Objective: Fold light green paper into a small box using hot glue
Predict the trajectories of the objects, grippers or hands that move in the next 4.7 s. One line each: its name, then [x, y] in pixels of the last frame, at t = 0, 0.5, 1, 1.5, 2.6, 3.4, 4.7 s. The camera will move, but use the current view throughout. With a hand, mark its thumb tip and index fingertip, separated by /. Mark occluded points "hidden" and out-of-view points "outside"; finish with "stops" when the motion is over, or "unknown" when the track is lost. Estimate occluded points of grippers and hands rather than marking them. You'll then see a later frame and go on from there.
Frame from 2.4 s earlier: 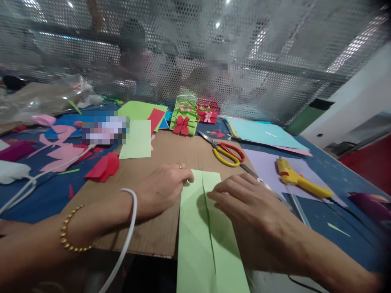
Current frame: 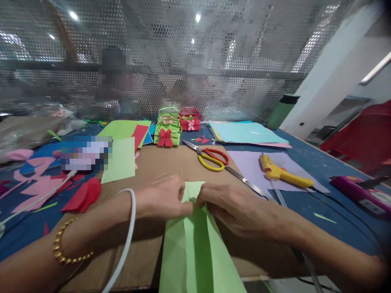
light green folded paper: [197, 244] [196, 238] [196, 221] [197, 210] [196, 224] [197, 228] [197, 234]
left hand: [189, 206]/[178, 205] [180, 201]/[178, 204] [177, 200]/[177, 200] [181, 200]/[181, 190] [181, 203]/[182, 199] [180, 203]/[197, 201] [180, 210]/[185, 199]
right hand: [215, 206]/[204, 214] [201, 196]/[209, 205] [201, 203]/[198, 199] [196, 198]/[197, 187] [200, 200]/[193, 194] [205, 196]/[199, 198] [193, 205]/[192, 202]

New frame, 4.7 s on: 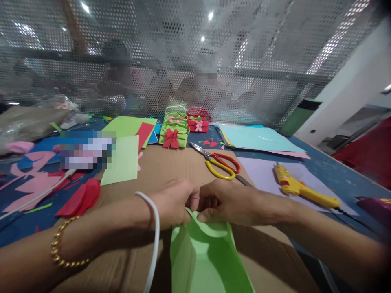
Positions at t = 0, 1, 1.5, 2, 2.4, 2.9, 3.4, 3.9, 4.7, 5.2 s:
light green folded paper: [205, 257] [203, 266] [205, 269] [179, 263] [160, 291] [175, 264] [186, 281] [186, 267] [183, 273] [178, 274]
left hand: [185, 224]/[191, 212] [196, 227]/[190, 222] [199, 224]/[192, 221] [195, 204]/[172, 194] [193, 224]/[180, 214] [185, 195]/[175, 200] [188, 220]/[186, 228] [177, 206]/[171, 212] [166, 212]/[181, 207] [165, 214]/[175, 212]
right hand: [200, 221]/[198, 216] [211, 221]/[202, 219] [209, 218]/[206, 216] [263, 221]/[255, 219] [288, 275]/[262, 241] [218, 205]/[202, 197] [209, 216]/[194, 211] [204, 215]/[200, 195] [195, 211]/[186, 208] [183, 212]/[191, 218]

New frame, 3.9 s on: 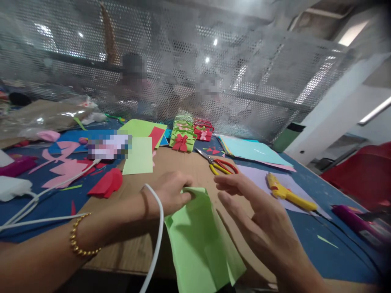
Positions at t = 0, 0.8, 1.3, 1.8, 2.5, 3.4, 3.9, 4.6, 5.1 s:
light green folded paper: [199, 240] [194, 247] [191, 248] [190, 252] [186, 259] [191, 267] [193, 261] [189, 253] [189, 253]
left hand: [191, 195]/[186, 199] [182, 199]/[192, 198] [181, 200]/[188, 201] [187, 200]/[186, 204] [187, 211]/[187, 214] [186, 215]/[186, 216] [176, 222]/[178, 215] [170, 211]/[161, 214] [167, 205]/[157, 214]
right hand: [218, 195]/[213, 183] [206, 199]/[197, 198] [195, 200]/[201, 206] [197, 199]/[201, 206] [206, 210]/[208, 214] [200, 209]/[198, 216] [204, 210]/[202, 219] stops

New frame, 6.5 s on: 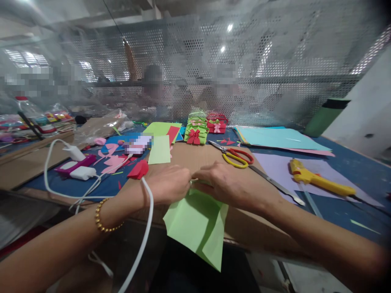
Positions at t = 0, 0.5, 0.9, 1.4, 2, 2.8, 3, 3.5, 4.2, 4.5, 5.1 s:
light green folded paper: [198, 222] [199, 222] [199, 222] [199, 222] [212, 221] [232, 193] [247, 186] [237, 188] [237, 190] [236, 191] [237, 196]
left hand: [188, 183]/[179, 190] [188, 183]/[181, 189] [187, 183]/[180, 191] [185, 182]/[187, 189] [191, 192]/[195, 190] [218, 185]/[225, 160] [233, 178]/[230, 156] [229, 188]/[227, 162] [229, 191]/[224, 180] [223, 185]/[222, 182] [222, 190]/[221, 187]
right hand: [198, 185]/[202, 191] [203, 182]/[209, 193] [202, 182]/[206, 191] [204, 183]/[205, 191] [206, 181]/[201, 187] [225, 169]/[217, 172] [229, 165]/[224, 166] [236, 172]/[225, 172] [222, 183]/[227, 180] [220, 183]/[223, 179] [225, 180]/[223, 180]

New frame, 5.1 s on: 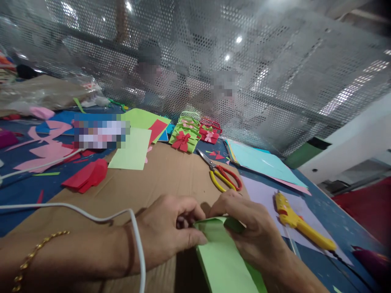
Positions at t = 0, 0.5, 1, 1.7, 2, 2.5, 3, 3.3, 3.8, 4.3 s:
light green folded paper: [226, 259] [232, 260] [225, 272] [227, 270] [230, 273] [230, 262] [235, 255] stops
left hand: [206, 239]/[204, 231] [206, 231]/[207, 229] [207, 236]/[203, 233] [210, 234]/[203, 231] [209, 239]/[205, 234] [210, 247]/[214, 231] [214, 228]/[216, 241] [212, 229]/[210, 236] [205, 233]/[213, 220] [207, 220]/[209, 225]
right hand: [212, 221]/[210, 224] [212, 218]/[215, 230] [211, 221]/[214, 229] [218, 221]/[226, 235] [215, 222]/[211, 227] [222, 214]/[227, 230] [227, 211]/[220, 223] [228, 212]/[220, 223] [225, 211]/[218, 223] [224, 215]/[220, 228]

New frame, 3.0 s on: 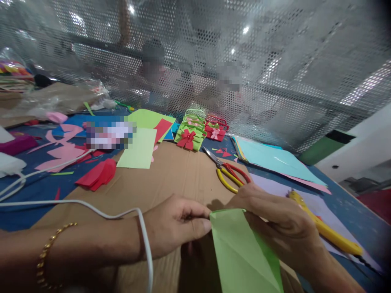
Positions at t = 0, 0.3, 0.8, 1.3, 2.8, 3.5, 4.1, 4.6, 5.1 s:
light green folded paper: [244, 255] [243, 254] [246, 254] [244, 255] [234, 276] outside outside outside outside
left hand: [221, 227]/[223, 240] [219, 228]/[217, 235] [211, 231]/[220, 219] [213, 218]/[216, 224] [221, 233]/[214, 238] [225, 245]/[207, 241] [199, 232]/[191, 235] [213, 250]/[204, 258] [212, 256]/[201, 266]
right hand: [234, 210]/[227, 221] [236, 211]/[227, 222] [232, 209]/[225, 221] [232, 214]/[228, 227] [223, 229]/[231, 245] [216, 237]/[221, 252] [238, 256]/[231, 247] [233, 260]/[226, 257] [218, 255]/[225, 268]

